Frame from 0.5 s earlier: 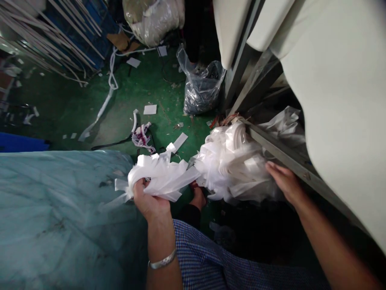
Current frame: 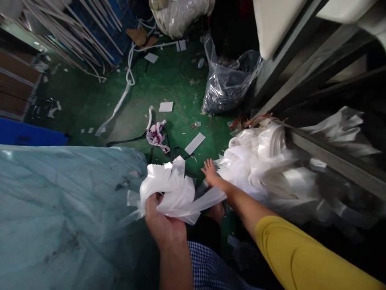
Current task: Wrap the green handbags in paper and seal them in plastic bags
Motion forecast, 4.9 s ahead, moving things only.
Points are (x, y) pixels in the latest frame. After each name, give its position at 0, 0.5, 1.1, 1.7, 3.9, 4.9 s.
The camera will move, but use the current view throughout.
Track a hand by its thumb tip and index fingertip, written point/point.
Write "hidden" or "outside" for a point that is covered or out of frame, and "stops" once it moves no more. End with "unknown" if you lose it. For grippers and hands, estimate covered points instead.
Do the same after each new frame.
small tangled bunch of white strips: (169, 190) (173, 187) (185, 181) (187, 182) hidden hidden
left hand: (157, 191)/(156, 191) (158, 187)/(157, 186) (175, 185)/(173, 190) (188, 178)/(184, 177) unknown

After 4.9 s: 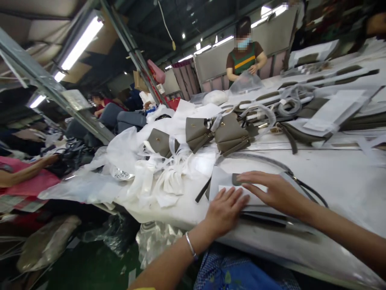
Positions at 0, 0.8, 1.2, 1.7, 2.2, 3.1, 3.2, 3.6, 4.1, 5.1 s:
slim stack of white wrapping strips: hidden hidden hidden (210, 130) (321, 186) outside outside hidden hidden hidden
right hand: (246, 186)/(239, 181) (177, 163)/(181, 165) (169, 154)/(174, 156) (210, 111)/(213, 117) (301, 122)/(287, 118) outside outside unknown

